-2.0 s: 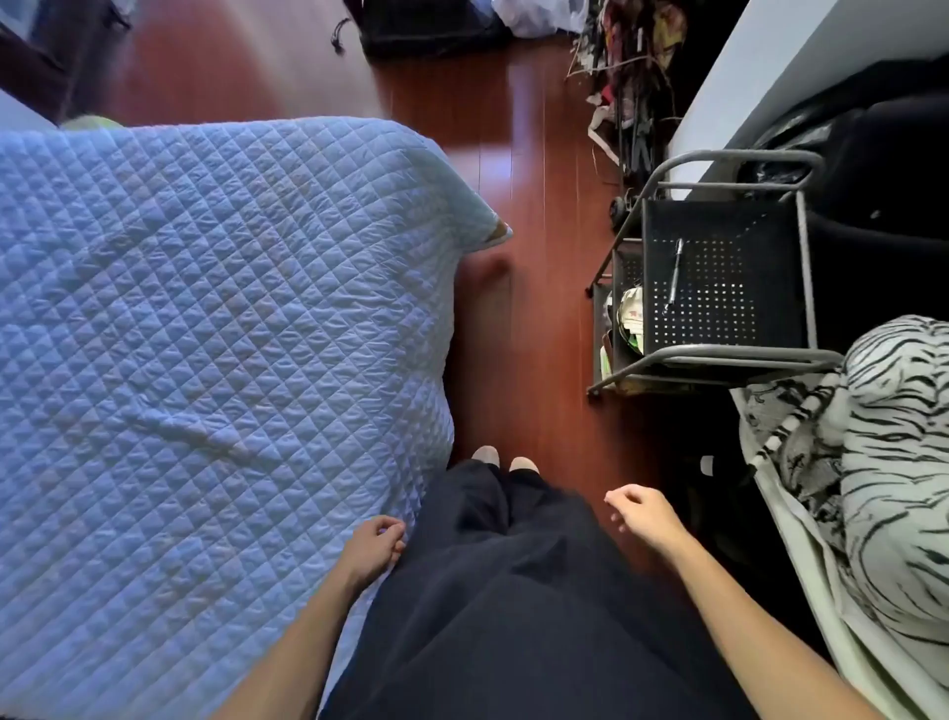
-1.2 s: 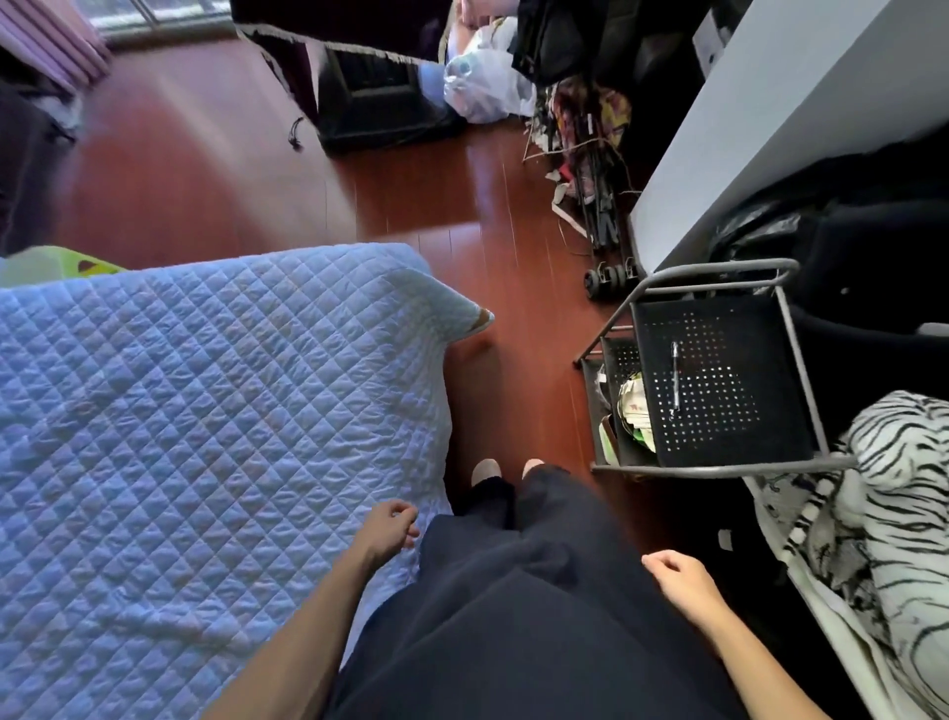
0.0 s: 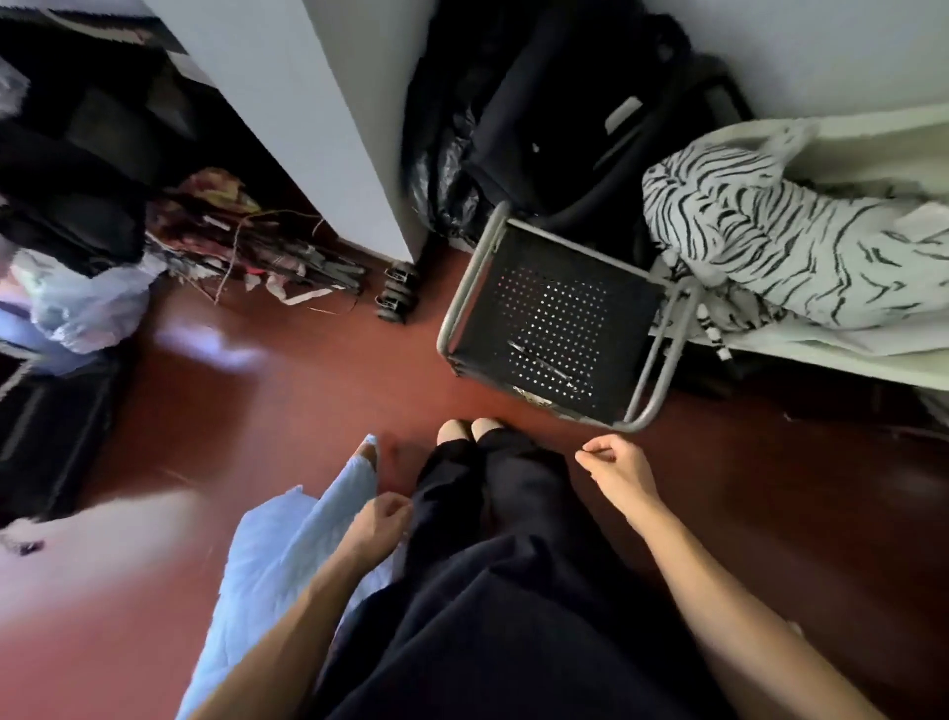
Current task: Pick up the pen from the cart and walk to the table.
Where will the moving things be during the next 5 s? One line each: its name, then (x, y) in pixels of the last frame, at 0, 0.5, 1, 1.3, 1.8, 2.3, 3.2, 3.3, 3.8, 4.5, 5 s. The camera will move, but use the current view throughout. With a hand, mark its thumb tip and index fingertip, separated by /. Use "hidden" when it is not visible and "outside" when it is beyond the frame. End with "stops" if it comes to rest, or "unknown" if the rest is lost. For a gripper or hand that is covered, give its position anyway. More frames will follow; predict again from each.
pen barrel with black grip: (547, 367) (547, 367) (539, 360) (548, 361) (496, 422) (418, 425) (143, 384) (111, 373) outside outside outside
clear pen cap with clip: (517, 349) (517, 349) (517, 347) (525, 343) (460, 383) (365, 397) (85, 370) (52, 364) outside outside outside
left hand: (401, 519)/(404, 535) (403, 466)/(411, 473) (411, 456)/(421, 458) (411, 457)/(420, 460) (361, 502)/(372, 506) (347, 647)/(352, 654) (83, 546)/(103, 535) (68, 550)/(77, 538) (68, 580)/(69, 572) outside outside
right hand: (578, 463)/(583, 460) (539, 381)/(542, 380) (533, 361)/(539, 358) (540, 364)/(545, 361) (485, 412)/(485, 417) (398, 414)/(396, 419) (119, 378)/(122, 386) (87, 369)/(91, 377) outside outside outside

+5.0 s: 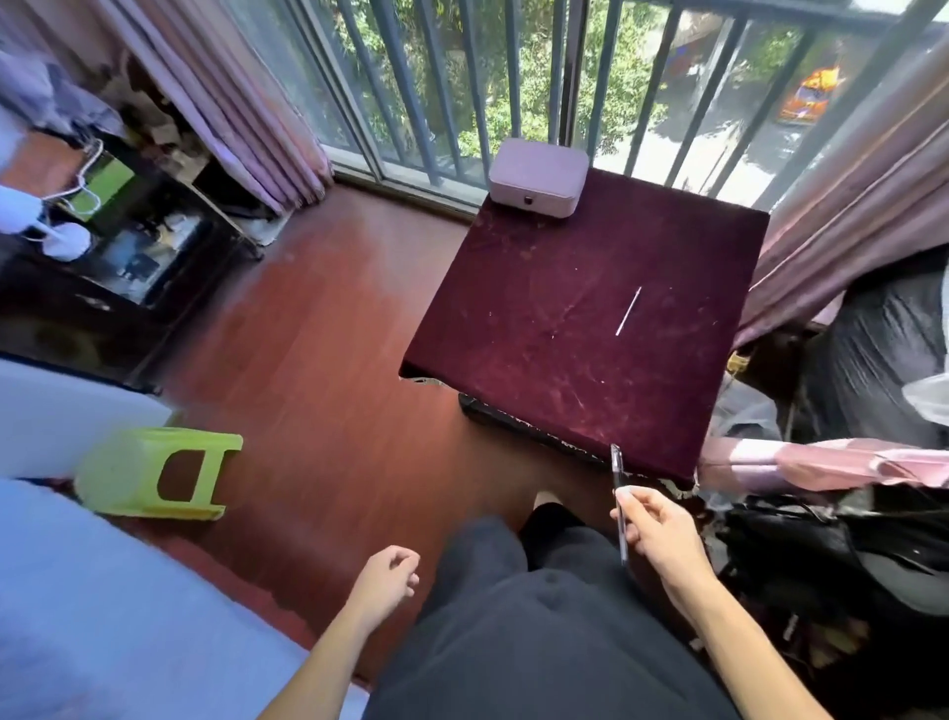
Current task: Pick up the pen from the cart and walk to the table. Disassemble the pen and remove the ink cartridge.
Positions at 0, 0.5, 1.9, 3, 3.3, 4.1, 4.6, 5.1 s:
pen barrel with black grip: (621, 517) (587, 424) (547, 363) (543, 356) (545, 350) (547, 346) (545, 342) (544, 331)
clear pen cap with clip: (617, 460) (594, 380) (559, 342) (558, 345) (559, 341) (561, 338) (575, 315) (566, 279)
left hand: (409, 566)/(417, 571) (380, 481)/(384, 487) (549, 344)/(556, 346) (549, 352)/(557, 354) (551, 346)/(558, 356) (552, 338)/(562, 346) (551, 333)/(559, 337) (548, 324)/(555, 325)
right hand: (619, 496)/(611, 500) (589, 408)/(581, 412) (552, 365)/(546, 359) (564, 347)/(560, 342) (561, 344)/(556, 345) (561, 340)/(557, 340) (577, 317)/(572, 316) (569, 276)/(570, 273)

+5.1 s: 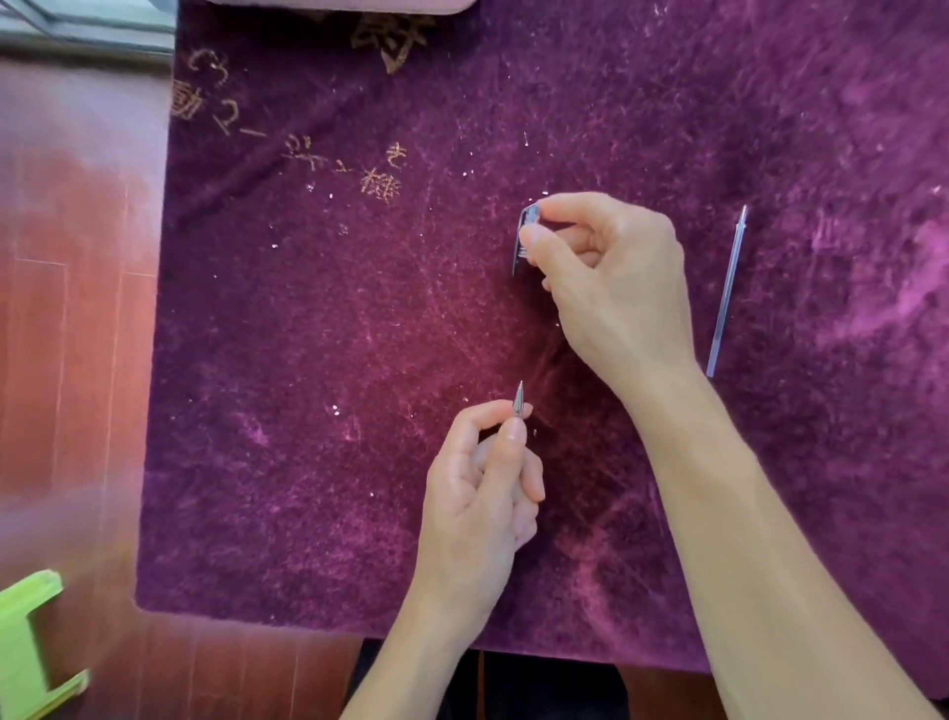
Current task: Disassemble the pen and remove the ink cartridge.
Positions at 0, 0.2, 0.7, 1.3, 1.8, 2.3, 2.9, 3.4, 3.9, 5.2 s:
pen barrel with black grip: (510, 450) (505, 445) (510, 441) (529, 445) (536, 450) (533, 450) (537, 455) (539, 457) (537, 455) (521, 453)
small metal pen tip cone: (519, 398) (513, 395) (522, 388) (555, 395) (564, 402) (564, 403) (569, 410) (571, 409) (579, 403) (571, 250)
left hand: (517, 423)/(538, 413) (507, 421)/(531, 414) (518, 417)/(538, 407) (542, 421)/(554, 411) (546, 428)/(562, 426) (544, 427)/(564, 427) (545, 431)/(567, 430) (545, 431)/(568, 431) (547, 431)/(568, 433) (530, 427)/(547, 421)
right hand: (537, 224)/(533, 210) (519, 212)/(524, 199) (558, 220)/(551, 193) (563, 384)/(558, 397) (571, 392)/(563, 397) (570, 390)/(552, 391) (577, 399)/(559, 408) (579, 397)/(560, 397) (582, 402)/(557, 394) (587, 236)/(581, 239)

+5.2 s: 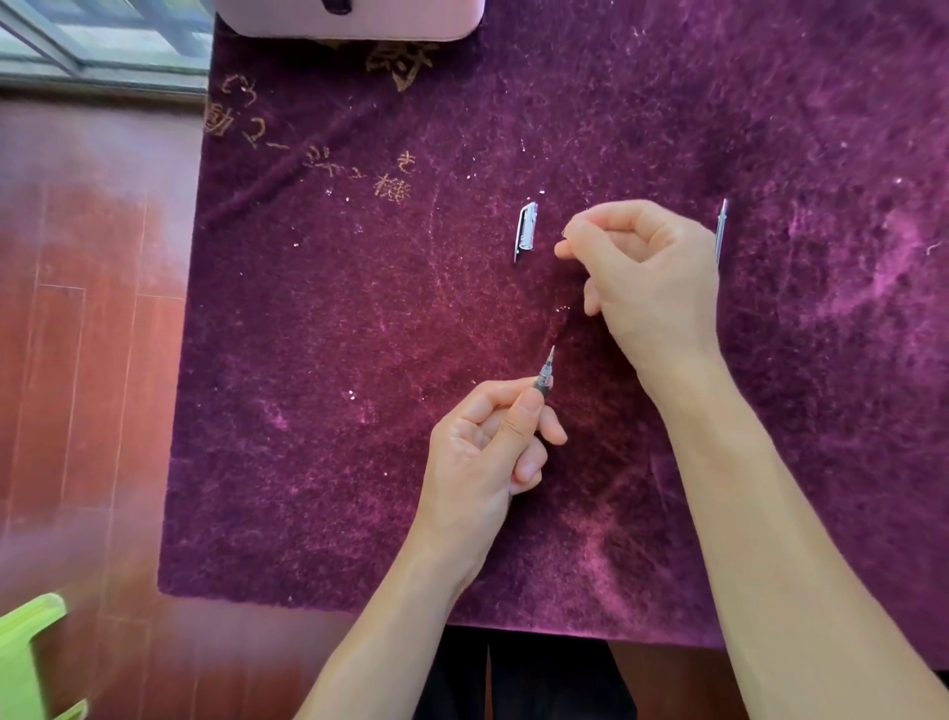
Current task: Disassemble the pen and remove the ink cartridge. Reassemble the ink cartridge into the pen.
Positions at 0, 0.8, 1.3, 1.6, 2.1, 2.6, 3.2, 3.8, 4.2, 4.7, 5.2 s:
thin ink cartridge: (550, 361) (544, 354) (553, 354) (557, 362) (567, 365) (586, 349) (740, 240) (808, 294) (804, 295) (796, 250) (796, 250)
thin ink cartridge: (721, 238) (721, 238) (721, 238) (721, 238) (721, 238) (721, 238) (721, 238) (721, 238) (721, 238) (721, 238) (735, 280)
right hand: (581, 226)/(575, 228) (555, 231)/(551, 229) (594, 267)/(587, 258) (580, 358)/(559, 356) (561, 376)/(546, 378) (584, 308)/(577, 310) (713, 168)/(700, 180) (778, 217)/(782, 231) (781, 209)/(782, 224) (716, 196)/(731, 220) (723, 200)/(733, 235)

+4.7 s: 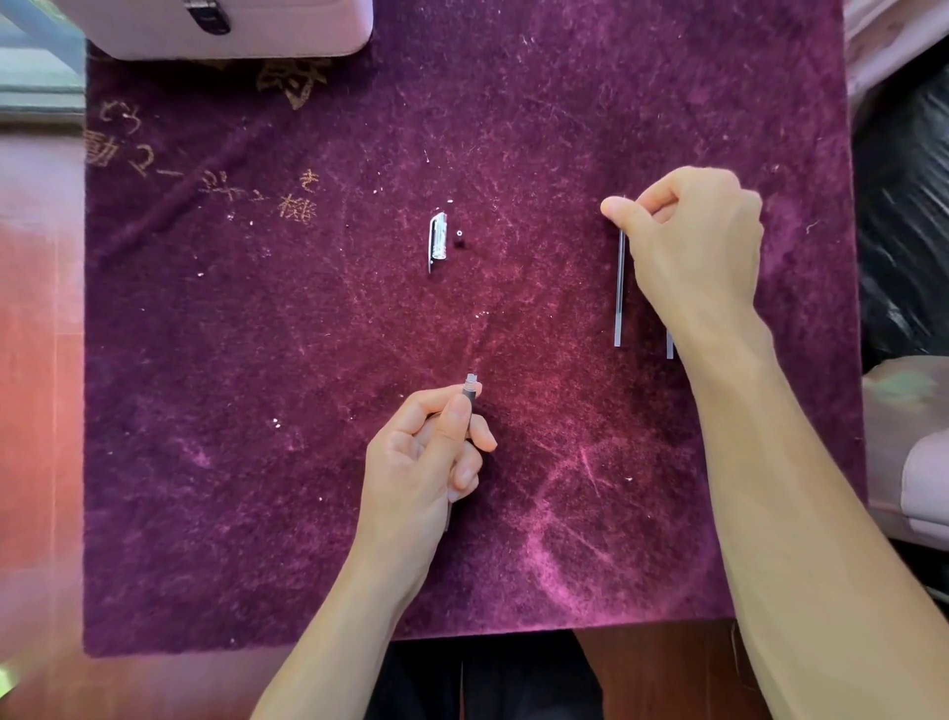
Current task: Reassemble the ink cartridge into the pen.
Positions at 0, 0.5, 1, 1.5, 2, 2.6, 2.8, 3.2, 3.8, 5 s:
thin ink cartridge: (620, 273) (629, 277) (567, 286) (539, 310) (534, 312) (536, 311) (537, 314) (528, 303) (494, 356) (470, 363)
right hand: (612, 194)/(630, 215) (621, 197)/(634, 229) (619, 206)/(594, 243) (596, 257)/(573, 272) (592, 248)/(569, 273) (591, 252)/(570, 274) (593, 253)/(574, 273) (564, 233)/(550, 248) (525, 294)/(516, 302) (478, 238)/(476, 225)

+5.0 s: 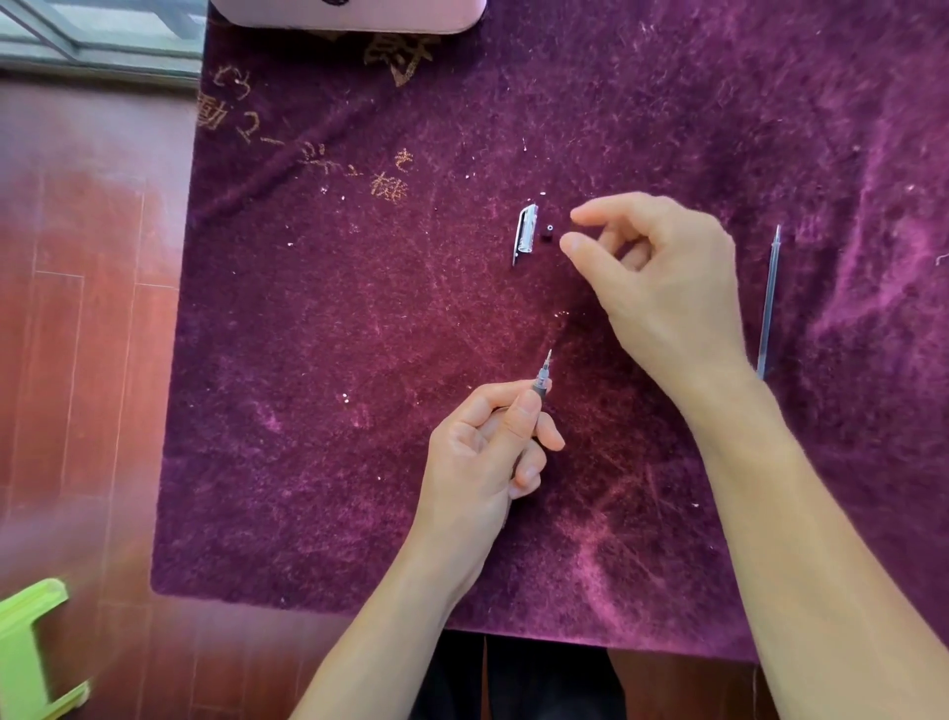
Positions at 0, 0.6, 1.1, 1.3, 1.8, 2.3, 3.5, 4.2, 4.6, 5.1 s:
small metal pen tip cone: (549, 233) (549, 228) (582, 297) (576, 329) (561, 343) (552, 363) (552, 375) stops
right hand: (573, 236)/(572, 221) (554, 230)/(548, 217) (590, 301)/(586, 285) (586, 337)/(579, 317) (573, 351)/(564, 332) (565, 368)/(565, 331) (562, 375)/(544, 378) (566, 383)/(551, 384) (560, 383)/(546, 387) (551, 382)/(543, 383)

